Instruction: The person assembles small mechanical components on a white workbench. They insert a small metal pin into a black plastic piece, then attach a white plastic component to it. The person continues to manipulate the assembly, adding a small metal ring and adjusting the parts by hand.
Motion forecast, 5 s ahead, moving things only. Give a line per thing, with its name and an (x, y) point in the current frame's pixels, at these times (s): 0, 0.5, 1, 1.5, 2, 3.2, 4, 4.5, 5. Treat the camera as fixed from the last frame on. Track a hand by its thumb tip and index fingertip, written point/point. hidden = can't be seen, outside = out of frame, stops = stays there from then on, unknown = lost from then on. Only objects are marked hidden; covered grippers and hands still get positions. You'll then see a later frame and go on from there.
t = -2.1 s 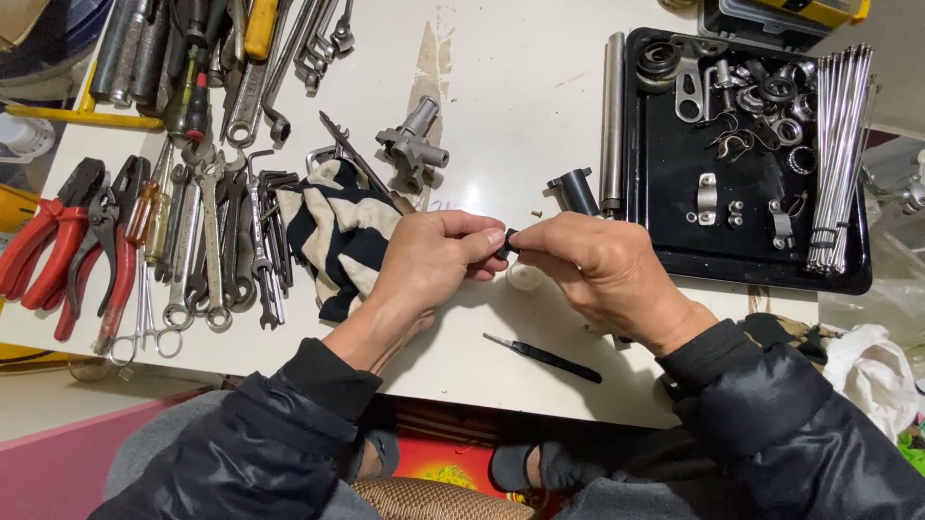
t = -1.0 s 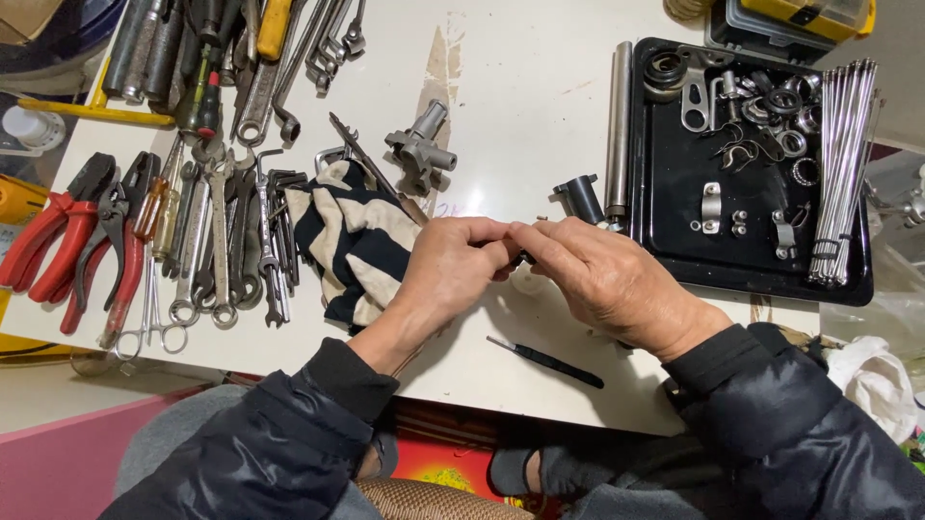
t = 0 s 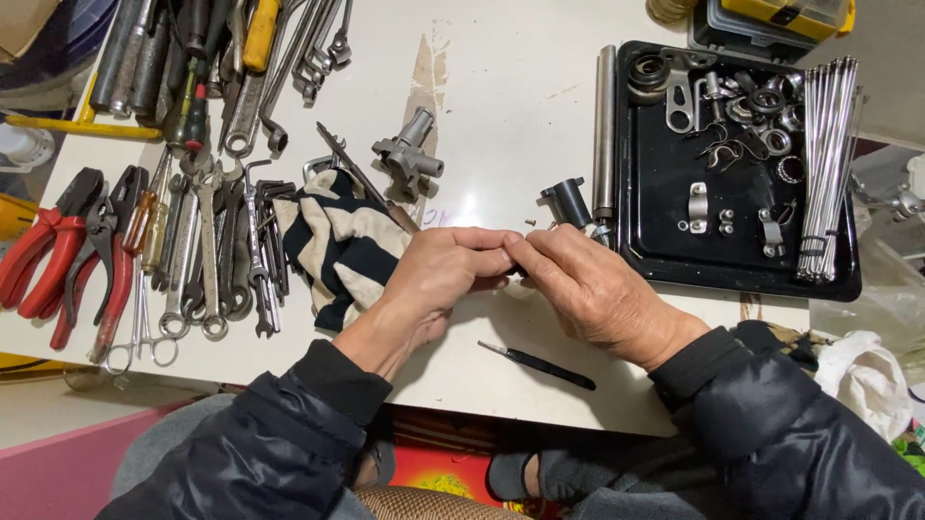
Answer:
small black plastic piece: (517, 269) (524, 269) (523, 269) (525, 271) (523, 275) (539, 270) (536, 269) (536, 278) (524, 289)
left hand: (515, 256)/(518, 242) (523, 252)/(530, 239) (519, 259)/(525, 235) (527, 268)/(534, 242) (522, 269)/(529, 249) (516, 315)/(523, 259) (526, 290)/(527, 261) (529, 270)/(528, 258) (519, 283)/(523, 267)
right hand: (525, 271)/(506, 234) (526, 270)/(516, 238) (527, 270)/(516, 237) (525, 270)/(515, 239) (518, 277)/(515, 247) (532, 289)/(536, 255) (535, 287)/(535, 253) (537, 287)/(530, 268) (539, 291)/(527, 294)

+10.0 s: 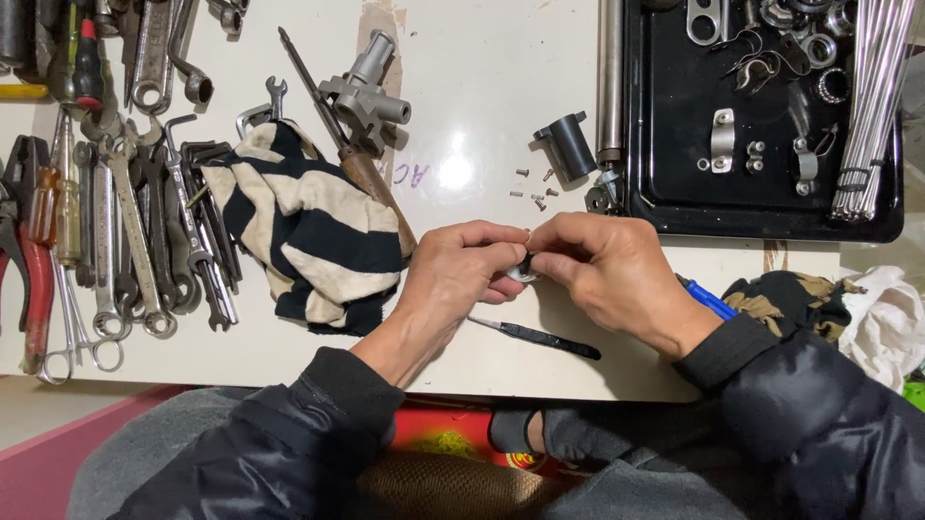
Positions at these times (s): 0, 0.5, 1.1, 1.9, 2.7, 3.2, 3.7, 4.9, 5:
left hand: (520, 254)/(524, 240) (523, 254)/(527, 240) (522, 253)/(525, 240) (525, 255)/(531, 244) (527, 257)/(534, 246) (529, 261)/(536, 251) stops
right hand: (533, 260)/(527, 254) (540, 266)/(534, 256) (544, 260)/(539, 257) (540, 259)/(539, 260) (550, 263)/(542, 265) stops

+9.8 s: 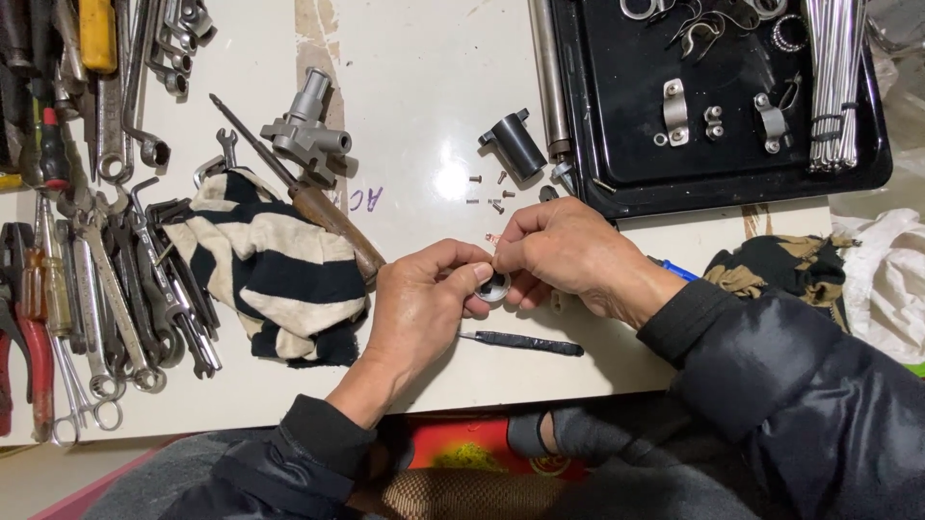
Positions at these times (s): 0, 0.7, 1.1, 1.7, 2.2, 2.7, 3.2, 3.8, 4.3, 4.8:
small black plastic piece: (494, 280) (492, 278) (485, 276) (483, 278) (481, 278) (481, 275) (482, 279) (489, 271) (487, 257) (483, 248)
left hand: (485, 265)/(493, 260) (481, 262)/(487, 256) (477, 263)/(484, 255) (473, 266)/(480, 255) (473, 266)/(480, 255) (469, 266)/(479, 259) (468, 269)/(481, 261) (470, 270)/(481, 261) (471, 247)/(482, 239) (475, 254)/(479, 239)
right hand: (489, 275)/(498, 277) (502, 264)/(495, 269) (499, 271)/(488, 268) (492, 268)/(499, 274) (488, 263)/(494, 270) (489, 264)/(486, 273) (489, 269)/(496, 276) (499, 270)/(501, 263) (495, 253)/(490, 246) (486, 248)/(476, 234)

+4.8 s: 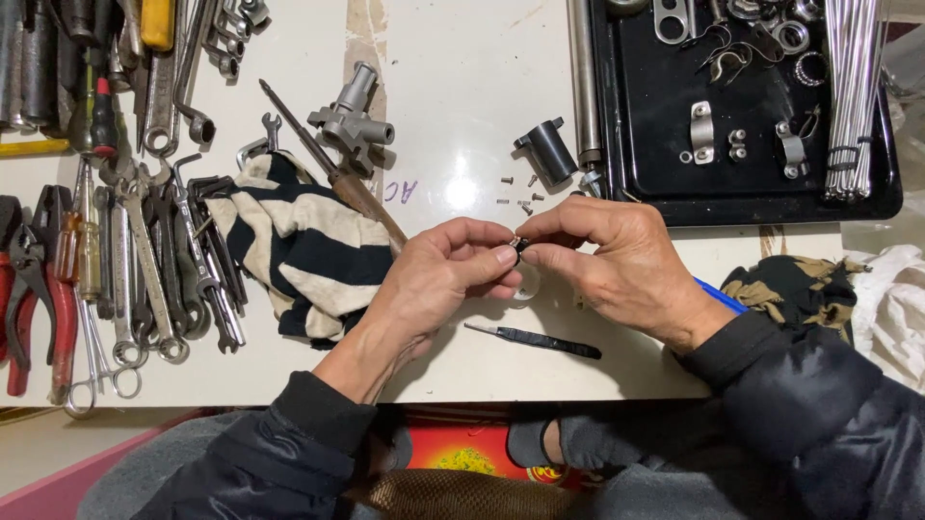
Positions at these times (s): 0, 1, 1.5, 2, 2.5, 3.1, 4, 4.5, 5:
small black plastic piece: (519, 248) (517, 257) (505, 258) (502, 255) (492, 256) (492, 246) (470, 225) (439, 164) (435, 162)
black tweezers: (535, 339) (535, 339) (535, 339) (535, 339) (535, 339) (529, 336) (533, 305) (436, 222) hidden
left hand: (511, 253)/(512, 241) (512, 239)/(520, 233) (501, 239)/(515, 238) (494, 236)/(504, 241) (484, 240)/(496, 242) (479, 233)/(489, 235) (452, 213)/(464, 215) (414, 156)/(434, 155) (412, 147)/(427, 152)
right hand: (524, 248)/(516, 234) (527, 241)/(510, 230) (521, 251)/(499, 232) (515, 242)/(494, 226) (540, 259)/(535, 244) (530, 339)/(532, 348) (548, 285)/(551, 288) (440, 180)/(447, 194) (499, 148)/(501, 136)

